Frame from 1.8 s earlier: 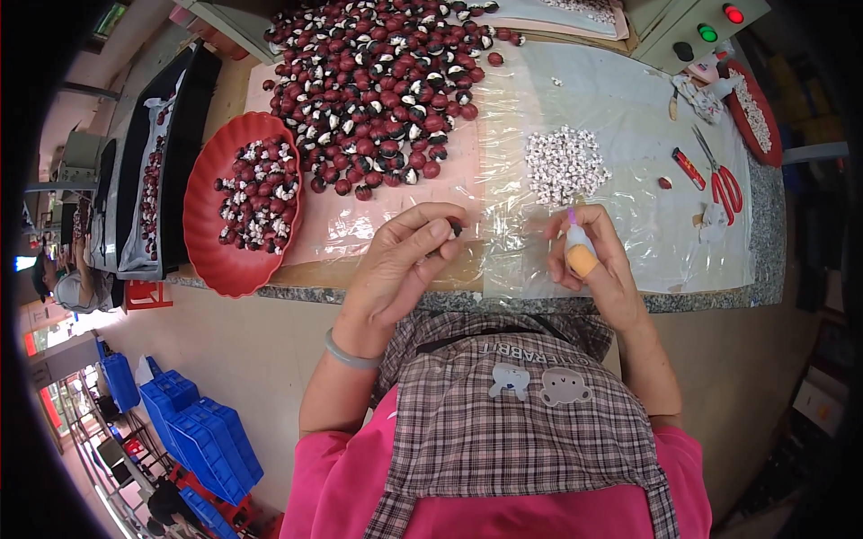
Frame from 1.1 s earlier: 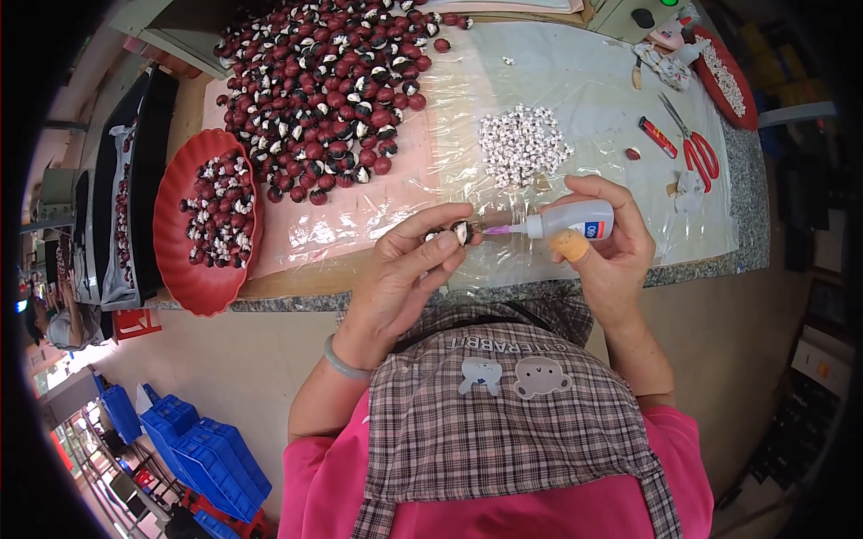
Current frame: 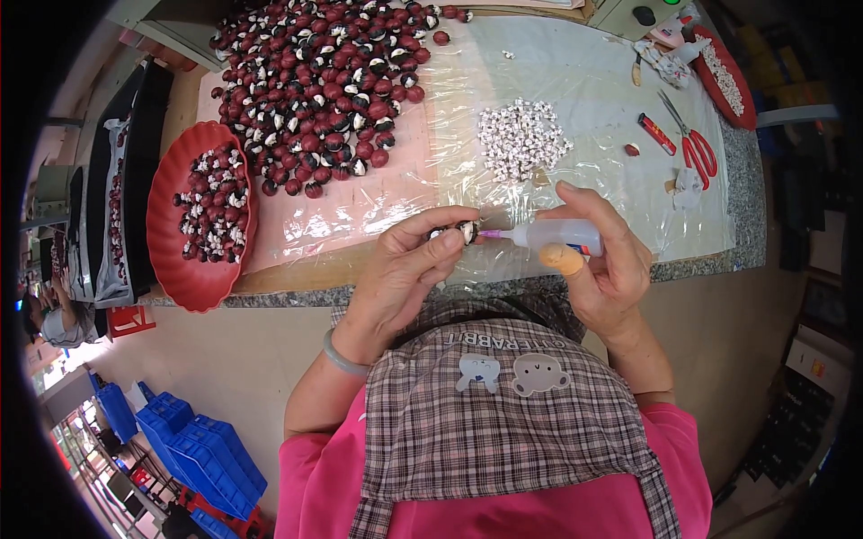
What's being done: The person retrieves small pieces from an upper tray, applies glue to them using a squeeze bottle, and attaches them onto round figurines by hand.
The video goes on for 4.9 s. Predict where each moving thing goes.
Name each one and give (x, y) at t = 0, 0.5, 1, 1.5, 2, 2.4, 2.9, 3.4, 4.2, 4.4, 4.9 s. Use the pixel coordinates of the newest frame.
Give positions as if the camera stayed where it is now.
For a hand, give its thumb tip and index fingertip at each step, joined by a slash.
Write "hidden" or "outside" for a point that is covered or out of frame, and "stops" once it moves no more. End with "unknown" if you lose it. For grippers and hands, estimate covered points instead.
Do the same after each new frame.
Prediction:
glue squeeze bottle with purple nozzle: (557, 236) (617, 195) (578, 178) (563, 182) (571, 218) (544, 240) (533, 255) (561, 226) (544, 229) (539, 226) (565, 201)
round red, black and white figurine: (468, 232) (457, 229) (454, 231) (456, 233) (463, 233) (467, 237) (468, 241) (374, 224) (353, 221) (384, 229) (414, 241)
round red, black and white figurine: hidden hidden hidden hidden hidden hidden hidden hidden (392, 201) (422, 214) (457, 229)
round red figurine with white topper: (438, 234) (434, 233) (430, 231) (427, 229) (433, 232) (440, 238) (445, 248) (361, 244) hidden hidden hidden
small white piece: hidden hidden hidden hidden (523, 220) (486, 239) (476, 241) (379, 224) hidden hidden hidden
left hand: (456, 236)/(472, 214) (440, 224)/(465, 213) (442, 225)/(464, 214) (442, 230)/(465, 215) (453, 233)/(472, 214) (462, 243)/(476, 218) (469, 251)/(475, 227) (355, 200)/(367, 202) (389, 209)/(389, 188) (421, 230)/(420, 202) (455, 240)/(468, 207)
right hand: (540, 249)/(562, 186) (601, 210)/(623, 167) (562, 175)/(568, 161) (552, 188)/(552, 171) (537, 228)/(529, 215) (504, 250)/(497, 228) (485, 254)/(493, 239) (517, 230)/(511, 202) (518, 238)/(529, 198) (536, 231)/(534, 198) (566, 203)/(569, 168)

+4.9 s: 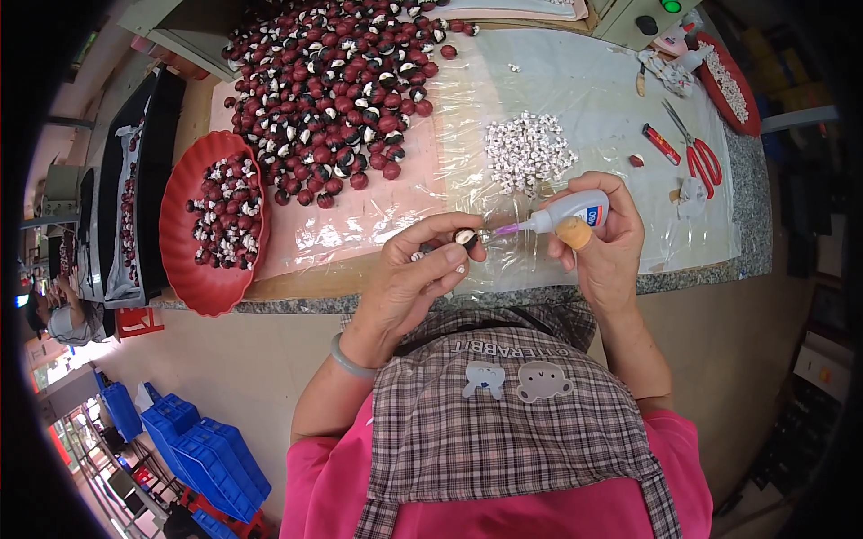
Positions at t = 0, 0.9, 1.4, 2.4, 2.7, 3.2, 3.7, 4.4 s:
glue squeeze bottle with purple nozzle: (569, 213) (562, 240) (559, 223) (554, 201) (541, 211) (550, 242) (539, 255) (543, 263)
round red, black and white figurine: (423, 252) (429, 256) (432, 254) (411, 268) (416, 265) (424, 261) (430, 267) (444, 283)
round red, black and white figurine: (465, 240) (473, 243) (474, 242) (426, 232) (444, 240) (465, 247) (473, 250) (478, 258)
left hand: (463, 251)/(476, 219) (469, 250)/(483, 226) (472, 253)/(481, 227) (404, 228)/(438, 216) (430, 240)/(453, 223) (463, 256)/(473, 226) (472, 260)/(479, 234) (480, 270)/(485, 240)
right hand: (570, 215)/(574, 181) (556, 244)/(568, 191) unknown

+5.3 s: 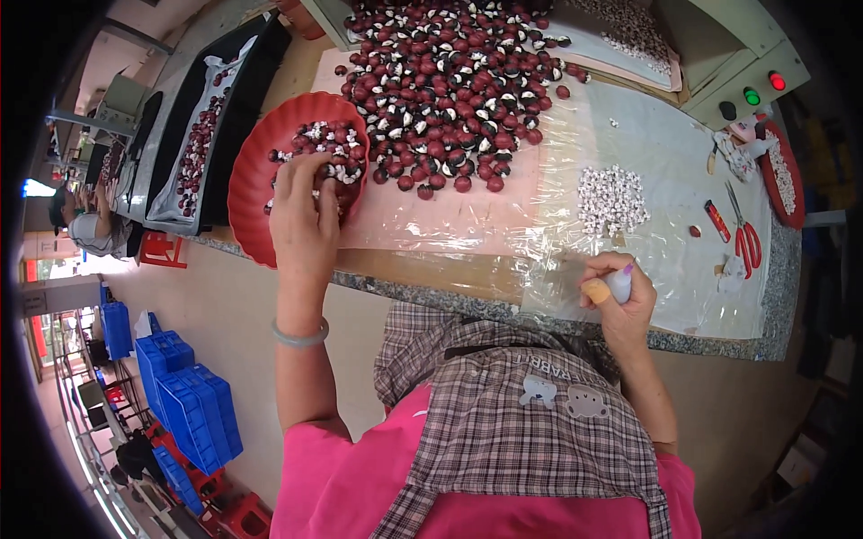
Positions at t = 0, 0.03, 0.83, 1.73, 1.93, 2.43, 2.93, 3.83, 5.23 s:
glue squeeze bottle with purple nozzle: (619, 283) (618, 283) (614, 267) (458, 273) (446, 282) (415, 245) (454, 163) (628, 280) (597, 307)
round red, black and white figurine: (425, 191) (425, 191) hidden (190, 476) outside hidden hidden (527, 274) (523, 283)
left hand: (333, 182)/(333, 158) (334, 182)/(334, 157) (435, 209)/(430, 198) (202, 481)/(176, 459) outside outside outside (518, 281)/(532, 253) (520, 289)/(527, 269)
right hand: (583, 282)/(588, 264) (583, 282)/(588, 265) (582, 262)/(586, 246) (462, 274)/(447, 232) (456, 287)/(437, 252) (417, 253)/(401, 206) (484, 173)/(466, 141) (632, 291)/(635, 247) (578, 321)/(612, 269)

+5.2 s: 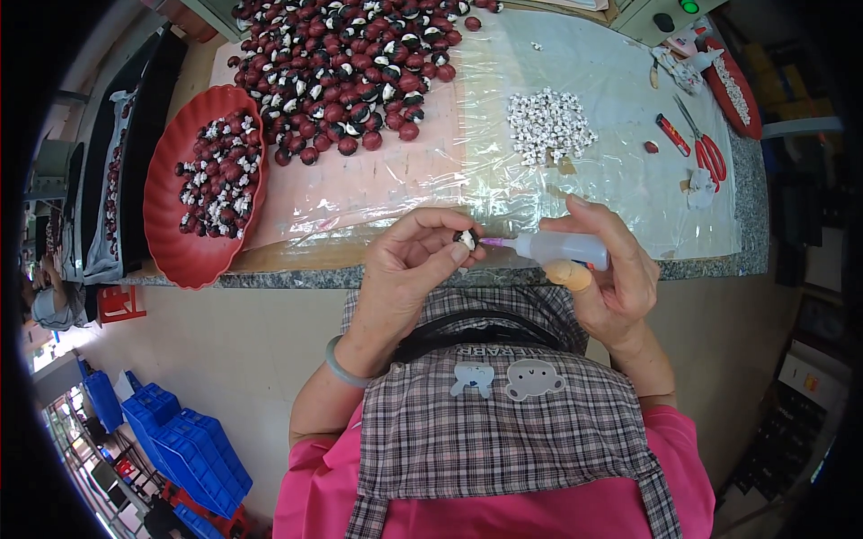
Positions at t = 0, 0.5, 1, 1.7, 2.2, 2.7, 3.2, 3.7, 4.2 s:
glue squeeze bottle with purple nozzle: (561, 249) (608, 213) (576, 183) (568, 167) (560, 222) (546, 248) (570, 224) (572, 233) (579, 210)
round red, black and white figurine: (465, 240) (457, 229) (460, 215) (461, 215) (479, 222) (485, 231) (424, 202) hidden hidden
round red, black and white figurine: (409, 131) (409, 131) (409, 131) (409, 131) (409, 131) (409, 131) (409, 131) (412, 128) (462, 202)
small white piece: hidden hidden hidden (524, 177) (502, 226) (492, 231) (429, 205) hidden hidden
left hand: (463, 247)/(466, 222) (455, 238)/(461, 206) (458, 225)/(465, 198) (460, 222)/(468, 192) (477, 233)/(489, 205) (482, 244)/(496, 216) (418, 192)/(432, 163) (416, 140)/(420, 117) (448, 206)/(464, 177)
right hand: (542, 270)/(570, 199) (593, 230)/(610, 186) (557, 185)/(564, 171) (540, 182)/(533, 170) (517, 233)/(515, 218) (505, 246)/(511, 229) (517, 226)/(521, 188) (527, 233)/(535, 202) (564, 218)/(563, 180)

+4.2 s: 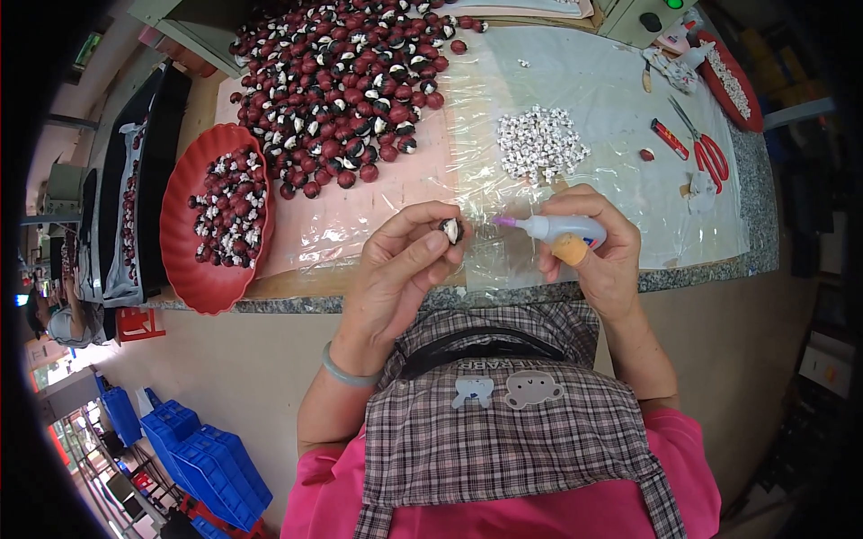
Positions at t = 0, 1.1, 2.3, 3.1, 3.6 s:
glue squeeze bottle with purple nozzle: (566, 230) (561, 242) (551, 185) (560, 222) (541, 243)
round red, black and white figurine: (452, 230) hidden (461, 235) (480, 244) (483, 250)
small white piece: hidden hidden hidden (507, 236) (491, 249)
right hand: (551, 240)/(550, 201) (550, 255)/(566, 195) (537, 189)/(549, 172) (520, 233)/(515, 230) (504, 250)/(503, 248)

